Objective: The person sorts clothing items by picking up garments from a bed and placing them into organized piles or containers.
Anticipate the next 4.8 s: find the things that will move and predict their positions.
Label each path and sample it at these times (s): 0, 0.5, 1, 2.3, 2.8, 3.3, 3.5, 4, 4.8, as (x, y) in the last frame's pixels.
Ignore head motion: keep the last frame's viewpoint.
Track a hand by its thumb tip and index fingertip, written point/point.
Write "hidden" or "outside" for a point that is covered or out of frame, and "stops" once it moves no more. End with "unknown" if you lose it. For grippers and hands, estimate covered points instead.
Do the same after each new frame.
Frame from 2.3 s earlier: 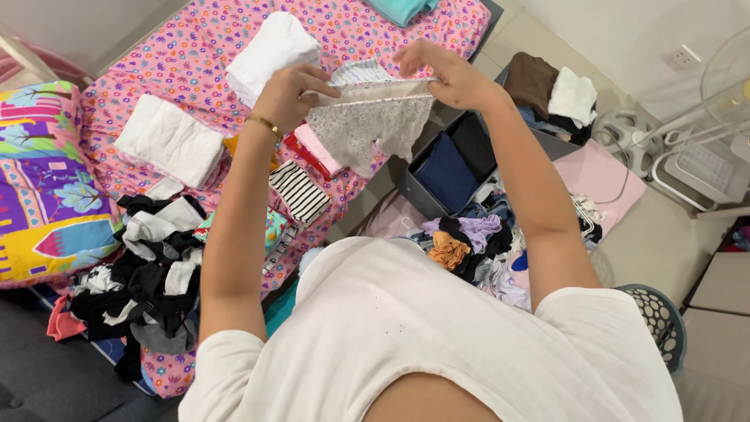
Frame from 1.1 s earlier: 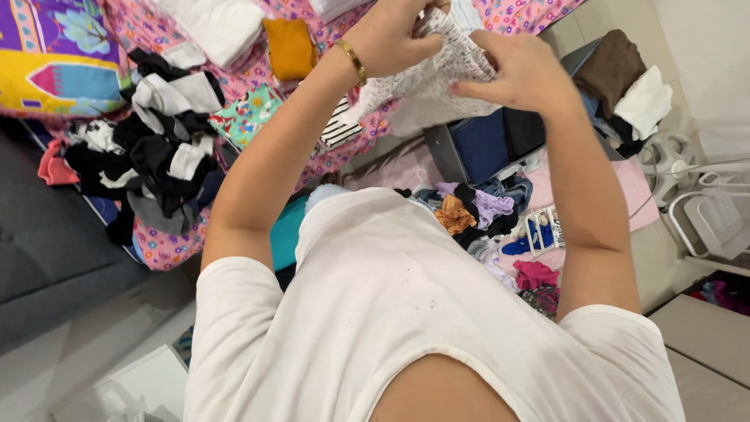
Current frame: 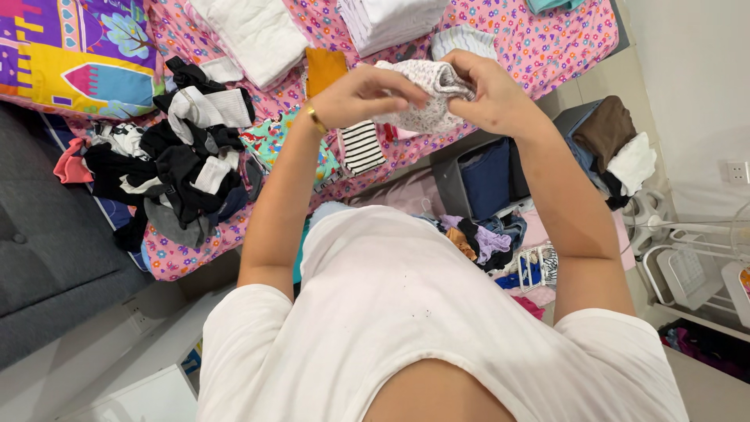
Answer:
white floral baby pants: (424, 96) (442, 108) (455, 69) (415, 112) (405, 117) (410, 115) (413, 119) (390, 133) (339, 181)
left hand: (399, 101)/(412, 95) (381, 98)/(406, 119) (383, 83)/(375, 44) (386, 136)/(393, 133) (387, 145)/(381, 152) (398, 134)/(381, 138) (403, 132)/(386, 132) (377, 148)/(374, 142) (327, 183)/(315, 180)
right hand: (450, 103)/(437, 80) (482, 75)/(465, 58) (520, 65)/(516, 42) (458, 137)/(451, 124) (414, 73)/(413, 66) (422, 103)/(431, 100) (424, 104)/(429, 109) (410, 122)/(407, 121) (339, 164)/(346, 160)

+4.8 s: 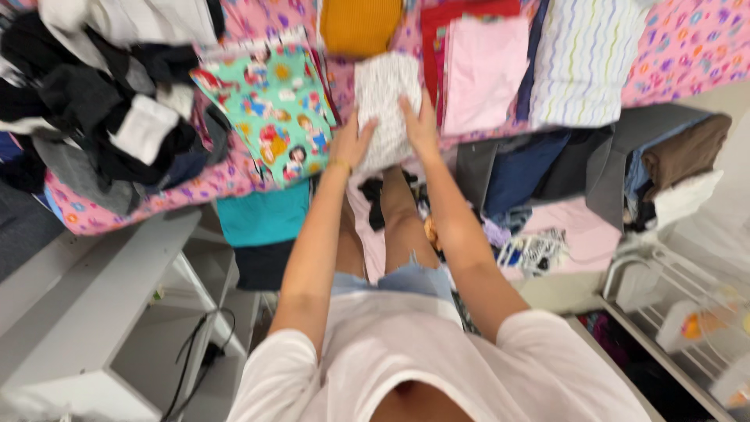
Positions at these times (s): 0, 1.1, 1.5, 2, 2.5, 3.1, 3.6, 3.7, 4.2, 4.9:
white floral baby pants: (387, 108) (393, 114) (391, 104) (403, 74) stops
lavender heart-print pants: (495, 232) (495, 232) (495, 232) (495, 232) (495, 232) (495, 232) (513, 208) (525, 215) (633, 318) (597, 318)
left hand: (376, 120)/(355, 101) (386, 94)/(371, 72) (386, 81)/(367, 54) (385, 121)/(382, 70) (454, 186)/(474, 164) (479, 232)/(489, 225) (469, 230)/(477, 223) (474, 232)/(481, 225) (564, 253)/(574, 230) (572, 229)/(564, 218)
right hand: (402, 97)/(410, 86) (400, 79)/(411, 73) (409, 43)/(414, 41) (457, 66)/(461, 59) (485, 161)/(484, 159) (480, 217)/(484, 215) (473, 203)/(477, 205) (484, 211)/(484, 214) (571, 295)/(566, 291) (564, 251)/(553, 247)

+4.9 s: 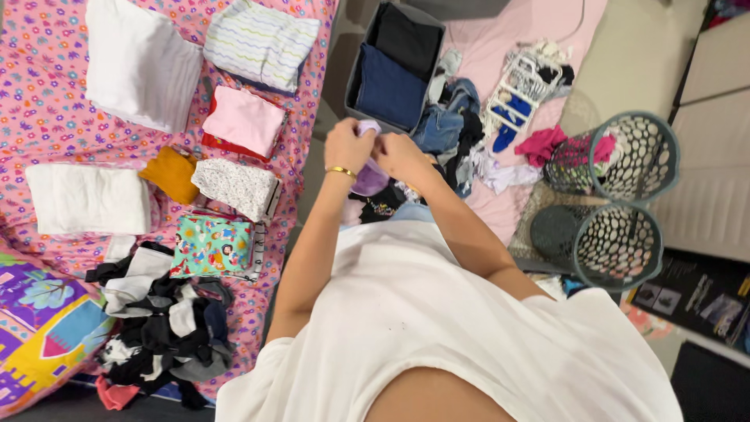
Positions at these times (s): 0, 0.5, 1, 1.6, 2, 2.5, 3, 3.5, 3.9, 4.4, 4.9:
lavender heart-print pants: (369, 170) (379, 154) (481, 136) (522, 150) (470, 137) (397, 136) (366, 133) (317, 143) (319, 147) (303, 171) (339, 154)
left hand: (367, 131)/(361, 132) (410, 178)/(401, 171) (480, 191)/(465, 152) (522, 196)/(518, 198) (442, 103)/(429, 111) (328, 91)/(327, 100) (348, 99)/(347, 96) (308, 145)/(291, 148) (277, 149)/(290, 143) (346, 138)/(332, 130) (384, 158)/(365, 139)
right hand: (372, 149)/(375, 152) (373, 143)/(364, 141) (458, 116)/(450, 109) (485, 100)/(476, 90) (450, 105)/(438, 93) (428, 160)/(419, 130) (391, 132)/(404, 80) (324, 116)/(317, 118) (334, 110)/(331, 100) (342, 140)/(336, 144) (332, 111)/(321, 111)

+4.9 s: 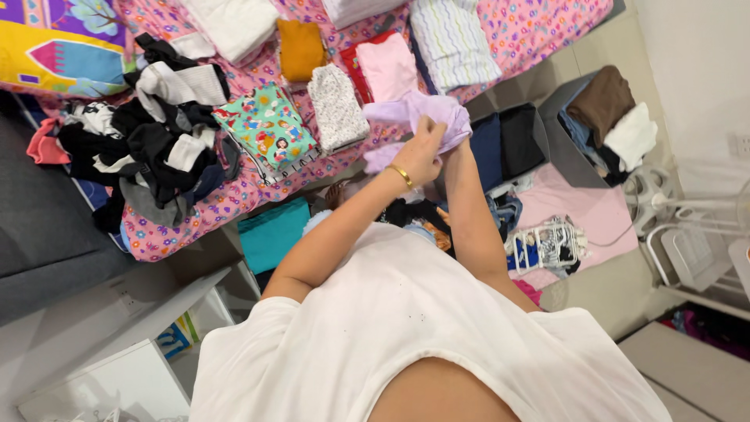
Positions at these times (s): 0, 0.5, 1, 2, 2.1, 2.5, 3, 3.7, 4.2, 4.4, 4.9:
lavender heart-print pants: (420, 122) (419, 114) (420, 109) (401, 119) (384, 116) (407, 121) (397, 90) (443, 65) (429, 91) (423, 90) (433, 132)
left hand: (438, 160)/(441, 132) (455, 166)/(442, 168) (451, 169)/(444, 147) (340, 88)/(333, 95) (359, 78)/(361, 71) (420, 112)/(472, 55) (400, 54)/(378, 46) (406, 30)/(408, 16) (412, 28)/outside (420, 16)/outside (413, 129)/(421, 143)
right hand: (433, 92)/(424, 84) (422, 101)/(413, 91) (421, 103)/(412, 92) (536, 115)/(538, 109) (508, 117)/(514, 109) (453, 92)/(437, 61) (435, 97)/(443, 83) (506, 61)/(522, 52) (462, 100)/(474, 89) (449, 107)/(450, 104) (458, 106)/(448, 102)

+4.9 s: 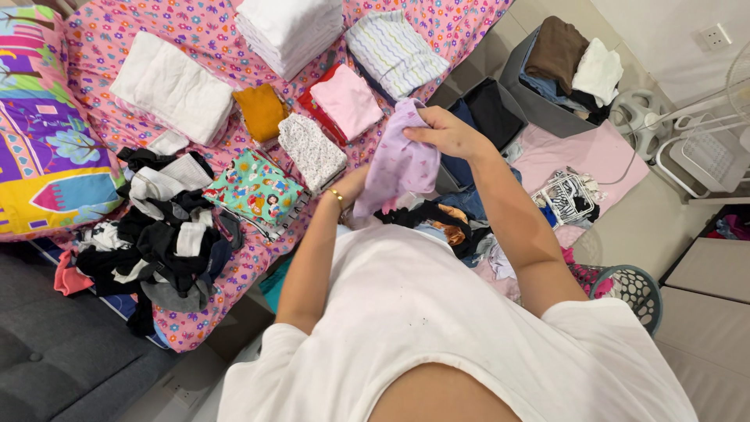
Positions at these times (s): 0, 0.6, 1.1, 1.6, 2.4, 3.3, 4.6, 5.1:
lavender heart-print pants: (398, 162) (409, 112) (384, 126) (351, 110) (337, 148) (334, 228) (336, 242) (339, 252)
left hand: (383, 164)/(395, 173) (360, 127)/(353, 120) (322, 128)/(318, 111) (301, 160)/(295, 156) (274, 181)/(268, 177) (349, 273)/(347, 270) (351, 277)/(354, 289) (348, 279)/(354, 277)
right hand: (407, 135)/(399, 134) (466, 109)/(459, 97) (446, 106)/(448, 92) (406, 89)/(400, 78) (403, 113)/(372, 103) (397, 225)/(375, 226) (366, 241)/(376, 223) (372, 249)/(362, 243)

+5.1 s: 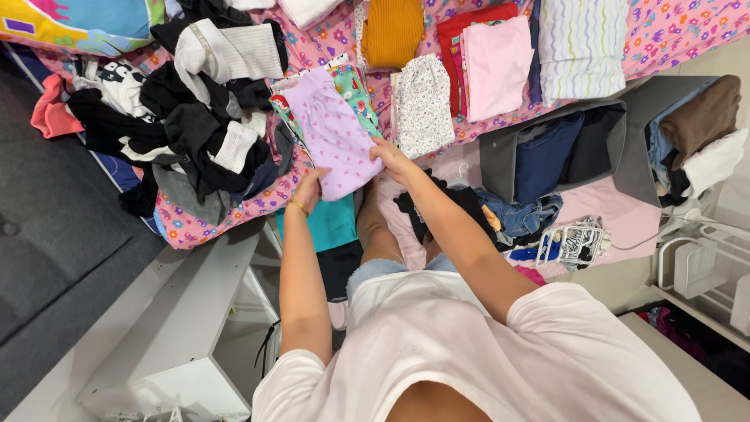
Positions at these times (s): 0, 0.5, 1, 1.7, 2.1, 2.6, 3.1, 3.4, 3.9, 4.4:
white floral baby pants: (422, 105) (422, 105) (422, 105) (423, 72) (441, 66) (571, 99) (504, 61) (489, 51) (470, 58) (463, 57)
lavender heart-print pants: (330, 131) (327, 120) (326, 113) (336, 102) (363, 85) (478, 58) (448, 40) (455, 12) (460, 6) (459, 7)
stack of folded clothes with black-and-white striped top: hidden hidden hidden (411, 90) (426, 85) (525, 105) (462, 75) (451, 65) hidden hidden
left hand: (326, 167)/(331, 166) (320, 151)/(322, 156) (321, 137)/(321, 139) (334, 122)/(328, 111) (367, 115)/(357, 91) (463, 88)/(459, 65) (441, 100)/(427, 84) (426, 86)/(425, 93) (433, 72)/(425, 82) (455, 55)/(443, 44)
right hand: (372, 154)/(362, 137) (343, 118)/(353, 105) (333, 93)/(343, 80) (423, 85)/(438, 62) (438, 84)/(434, 69) (565, 117)/(551, 98) (509, 71)/(494, 69) (492, 59)/(482, 54) (476, 63)/(479, 47) (461, 67)/(481, 35)

